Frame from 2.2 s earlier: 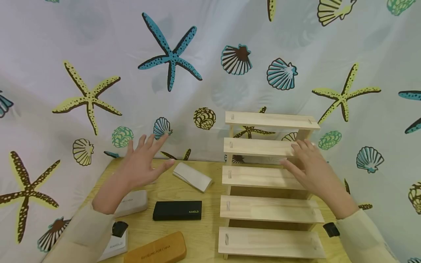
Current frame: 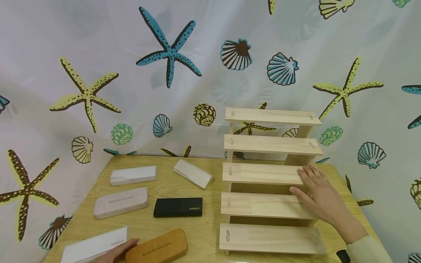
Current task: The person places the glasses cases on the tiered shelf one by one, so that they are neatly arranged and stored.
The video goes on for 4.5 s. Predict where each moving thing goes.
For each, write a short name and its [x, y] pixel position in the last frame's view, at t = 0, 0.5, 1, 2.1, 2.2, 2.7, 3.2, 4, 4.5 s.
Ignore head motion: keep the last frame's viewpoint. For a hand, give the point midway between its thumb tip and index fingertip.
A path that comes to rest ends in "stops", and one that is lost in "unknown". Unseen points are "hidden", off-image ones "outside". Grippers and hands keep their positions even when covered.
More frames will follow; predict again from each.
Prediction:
orange glasses case: [157, 247] hidden hidden [184, 152] [189, 146] [215, 129] [238, 122] [276, 119] [286, 115]

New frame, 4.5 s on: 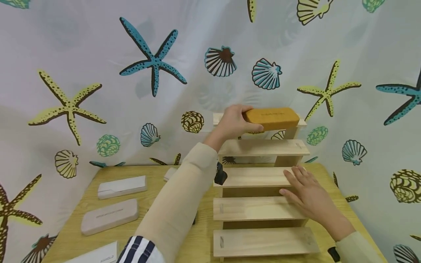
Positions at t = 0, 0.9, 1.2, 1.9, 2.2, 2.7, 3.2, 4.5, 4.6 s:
orange glasses case: [272, 118] [280, 117] stops
left hand: [245, 122] [249, 115] [248, 114] [249, 114] [245, 113] [226, 113] [198, 130] [157, 180] [155, 186]

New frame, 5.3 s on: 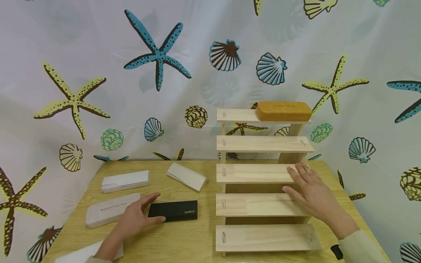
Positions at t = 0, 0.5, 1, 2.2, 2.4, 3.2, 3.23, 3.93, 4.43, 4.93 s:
black glasses case: [174, 211] [173, 211] [173, 210] [170, 192] [169, 182] [178, 143] [179, 142] [202, 122] [219, 116] [227, 113]
left hand: [157, 196] [158, 200] [156, 203] [152, 188] [152, 179] [157, 146] [158, 145] [179, 126] [195, 119] [203, 118]

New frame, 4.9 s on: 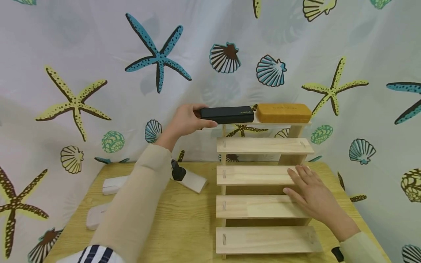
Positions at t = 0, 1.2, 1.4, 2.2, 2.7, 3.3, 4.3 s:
black glasses case: [227, 115] [238, 114] stops
left hand: [204, 120] [211, 112] [212, 112] [187, 115] [176, 133] [166, 151] [169, 162]

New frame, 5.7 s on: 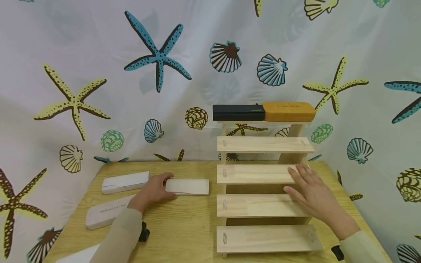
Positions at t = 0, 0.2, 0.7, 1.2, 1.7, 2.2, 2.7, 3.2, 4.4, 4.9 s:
cream-white glasses case with curved flap: [187, 186] [186, 186] [185, 184] [182, 172] [177, 157] [191, 149] [211, 146] [236, 144] [265, 142] [275, 142]
left hand: [169, 180] [169, 181] [168, 180] [164, 171] [159, 160] [168, 152] [187, 149] [208, 147] [235, 140] [244, 144]

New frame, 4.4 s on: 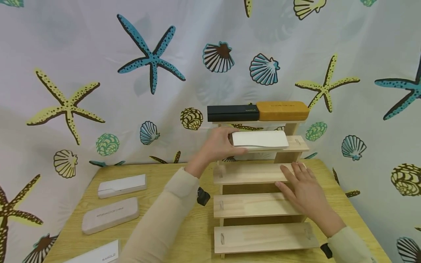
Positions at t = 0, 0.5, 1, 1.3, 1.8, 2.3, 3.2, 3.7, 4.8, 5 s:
cream-white glasses case with curved flap: [260, 140] [270, 140] [280, 140] [284, 141] stops
left hand: [230, 139] [239, 143] [248, 139] [252, 139] [253, 139] [253, 139] [227, 143] [189, 154] [124, 186] [112, 194]

